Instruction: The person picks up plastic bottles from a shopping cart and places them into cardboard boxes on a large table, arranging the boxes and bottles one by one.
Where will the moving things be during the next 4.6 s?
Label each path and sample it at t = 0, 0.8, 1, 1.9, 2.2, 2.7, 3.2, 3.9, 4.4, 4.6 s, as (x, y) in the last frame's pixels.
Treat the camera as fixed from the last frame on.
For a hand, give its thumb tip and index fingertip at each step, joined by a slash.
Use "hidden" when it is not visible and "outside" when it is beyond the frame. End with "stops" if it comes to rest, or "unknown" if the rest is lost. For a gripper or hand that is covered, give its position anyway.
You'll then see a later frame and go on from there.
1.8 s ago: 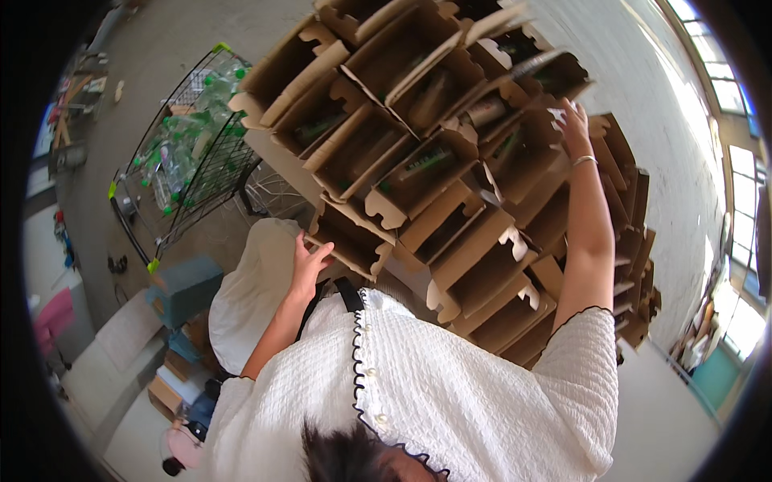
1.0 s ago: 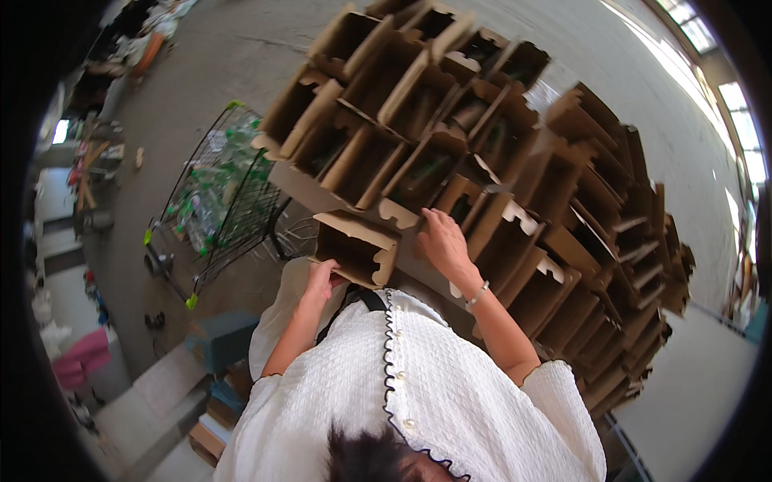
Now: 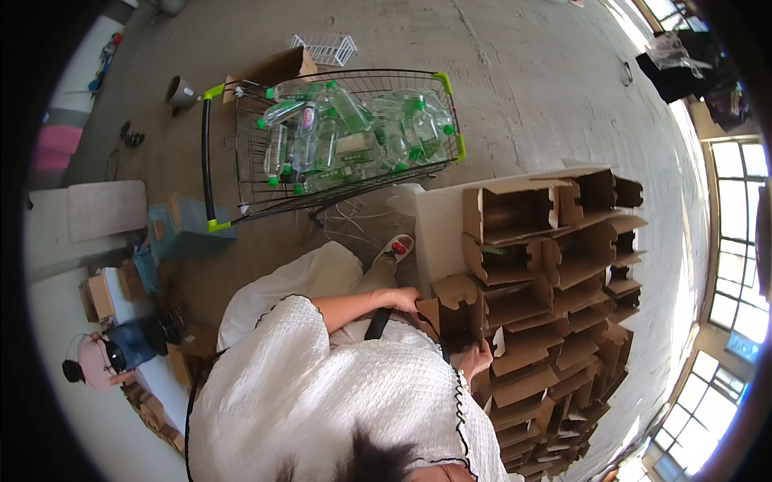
open cardboard box: (456, 316) (466, 313) (467, 314) (465, 321) (462, 313) (458, 306) (453, 306) (458, 313) (443, 292) (443, 291)
clear plastic bottle with green cap: hidden (330, 131) (333, 137) (474, 362) (462, 347) (450, 319) hidden hidden hidden hidden
left hand: (423, 320)/(422, 307) (339, 144)/(325, 135) (342, 148)/(326, 135) (460, 365)/(496, 356) (449, 349)/(475, 353) (435, 321)/(450, 308) (441, 297)/(450, 294) (454, 329)/(462, 321) (426, 295)/(421, 301) (424, 295)/(424, 299)
right hand: (476, 343)/(478, 336) (479, 350)/(478, 352) (479, 351)/(477, 353) (475, 337)/(480, 331) (471, 338)/(478, 335) (469, 334)/(470, 332) (467, 336)/(467, 336) (463, 337)/(473, 331) (460, 313)/(460, 312) (465, 314)/(467, 312)

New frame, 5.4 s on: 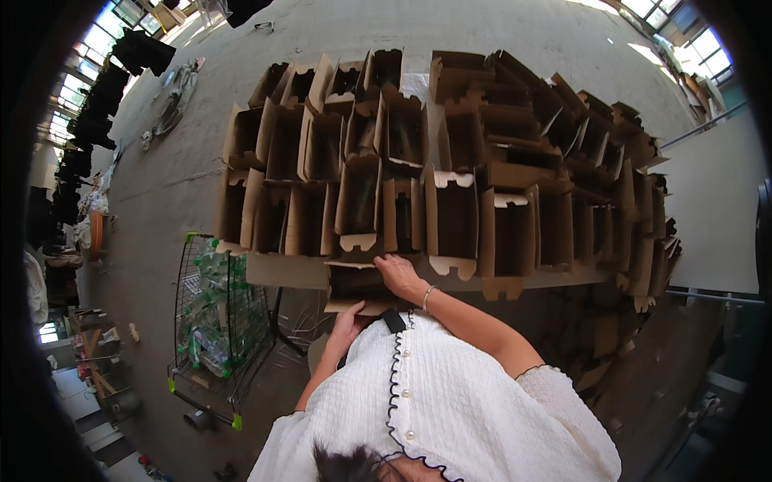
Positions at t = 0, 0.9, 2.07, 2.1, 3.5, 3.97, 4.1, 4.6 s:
open cardboard box: (359, 287) (365, 287) (375, 297) (376, 297) (359, 274) stops
open cardboard box: (385, 72) (385, 72) (407, 77) (406, 77) hidden hidden hidden (408, 74)
left hand: (363, 302)/(371, 304) (338, 274)/(330, 266) (341, 290)/(331, 285) (341, 289)/(330, 284) (326, 266)/(311, 266) (327, 267)/(314, 267) (329, 267)/(313, 267) (318, 264)/(305, 262)
right hand: (385, 269)/(379, 264) (418, 83)/(430, 81) (421, 66)/(412, 66) (421, 66)/(412, 65) (278, 83)/(278, 84) (277, 90)/(279, 91) (277, 97)/(275, 97) (328, 42)/(335, 45)

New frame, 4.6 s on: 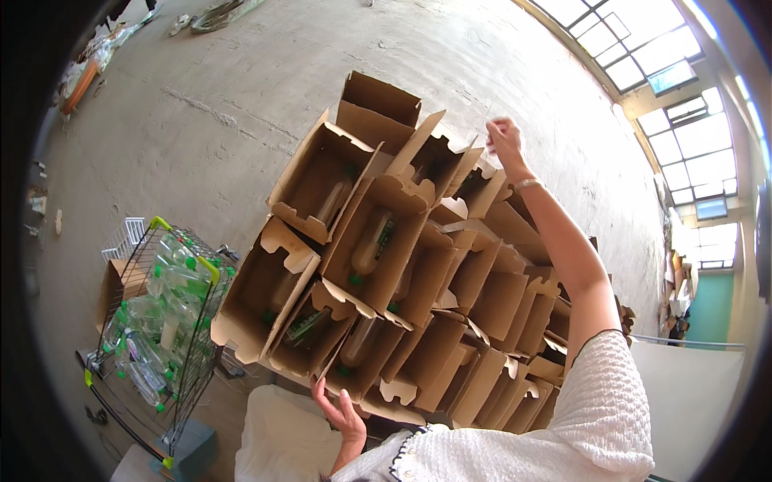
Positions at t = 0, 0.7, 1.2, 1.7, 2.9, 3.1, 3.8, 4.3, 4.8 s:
open cardboard box: (379, 112) (379, 112) (379, 112) (379, 112) (379, 112) (379, 112) (382, 116) (391, 124) (405, 120)
open cardboard box: (428, 159) (428, 159) (420, 156) (424, 159) (533, 251) (534, 317) (513, 364) stops
open cardboard box: (475, 187) (474, 185) (464, 184) stops
left hand: (343, 393)/(324, 380) (377, 376)/(378, 366) (424, 186)/(419, 177) (430, 195)/(423, 201) (418, 178)/(416, 162) (423, 166)/(420, 145) (386, 138)/(386, 139) (399, 141)/(406, 141) (329, 206)/(327, 201)
right hand: (486, 121)/(485, 127) (455, 172)/(453, 179) (479, 206)/(494, 195) (461, 209)/(462, 209) (591, 263)/(584, 253) (583, 315)/(578, 308) (549, 373)/(549, 372) stops

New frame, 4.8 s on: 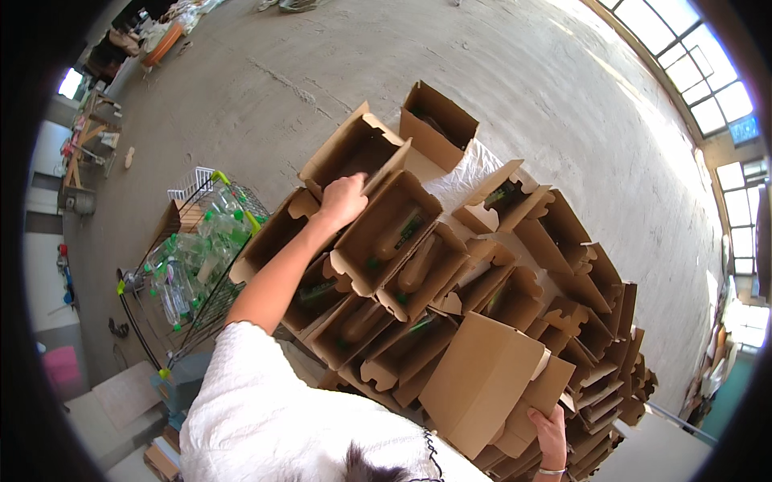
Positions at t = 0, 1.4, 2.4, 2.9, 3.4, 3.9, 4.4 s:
open cardboard box: (492, 386) (491, 395) (487, 405) stops
open cardboard box: (499, 199) (499, 199) (496, 191) (496, 155) (493, 159) (506, 161) (503, 166)
open cardboard box: (353, 154) (389, 124) (391, 133) stops
left hand: (361, 189)/(362, 185) (371, 143)/(381, 147) (479, 183)/(475, 178) (473, 165)/(473, 166) (493, 191)/(491, 192) (492, 172)/(493, 172) (478, 213)/(473, 193)
right hand: (530, 412)/(531, 407) (525, 422)/(527, 419) (518, 434)/(520, 433) stops

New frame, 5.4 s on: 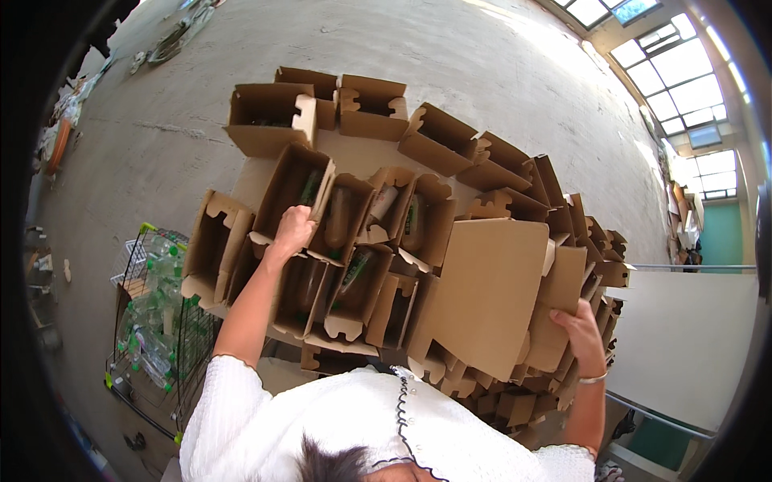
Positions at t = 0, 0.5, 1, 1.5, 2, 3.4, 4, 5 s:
open cardboard box: (501, 298) (520, 287) (528, 302) (537, 221) (487, 157) (362, 138) (366, 141) (319, 158)
open cardboard box: (271, 119) (271, 119) (271, 119) (271, 119) (271, 119) (271, 119) (283, 105) (246, 128)
open cardboard box: (425, 223) (425, 223) (425, 223) (423, 222) (442, 254) (433, 245) stops
left hand: (310, 222)/(306, 220) (424, 157)/(437, 145) (422, 149)/(422, 152) (421, 186)/(419, 171) (442, 219)/(446, 215) (300, 172)/(277, 157) (276, 118)/(276, 118) (200, 253)/(192, 242)
right hand: (551, 311)/(553, 309) (579, 293)/(572, 271) (579, 306)/(569, 280) (595, 210)/(591, 201) (524, 129)/(512, 123) (365, 103)/(363, 98) (335, 97)/(336, 96) (269, 196)/(249, 182)

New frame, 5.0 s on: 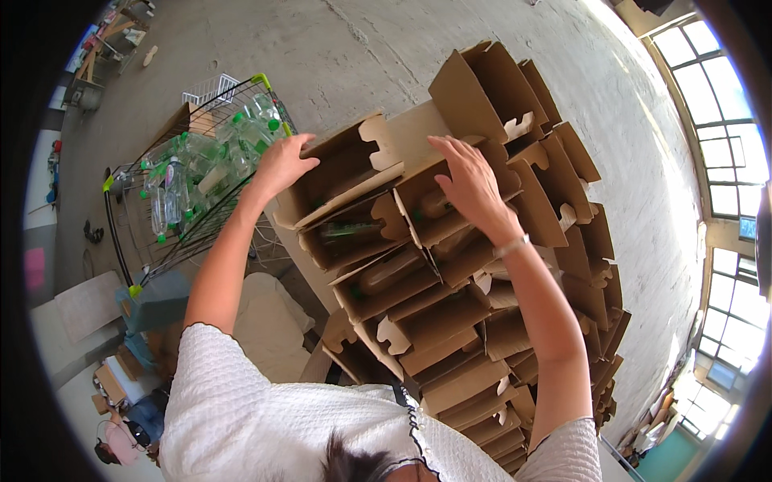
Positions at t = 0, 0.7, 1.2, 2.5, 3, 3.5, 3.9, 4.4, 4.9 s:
open cardboard box: (444, 202) (451, 182) (453, 130) (445, 118) stops
open cardboard box: (338, 172) (312, 179) (308, 171) (307, 166) (298, 175) (314, 175) (345, 178) stops
open cardboard box: (353, 236) (353, 236) (353, 236) (358, 236) (400, 145) stops
open cardboard box: (464, 251) (464, 251) (464, 251) (464, 251) (464, 251) (464, 251) (464, 251) (471, 223) (468, 213)
left hand: (315, 156)/(314, 137) (266, 187)/(259, 184) (266, 186)/(253, 187) (262, 180)/(252, 179) (262, 195)/(255, 197) (285, 202)/(287, 198) (331, 220)/(336, 217) (348, 272)/(346, 263) (373, 281)/(376, 258)
right hand: (444, 174)/(438, 143) (456, 142)/(440, 136) (474, 103)/(472, 92) (372, 198)/(367, 194) (430, 158)/(434, 147) (354, 208)/(360, 209) (416, 202)/(420, 192) (494, 240)/(495, 242) (500, 216)/(501, 217)

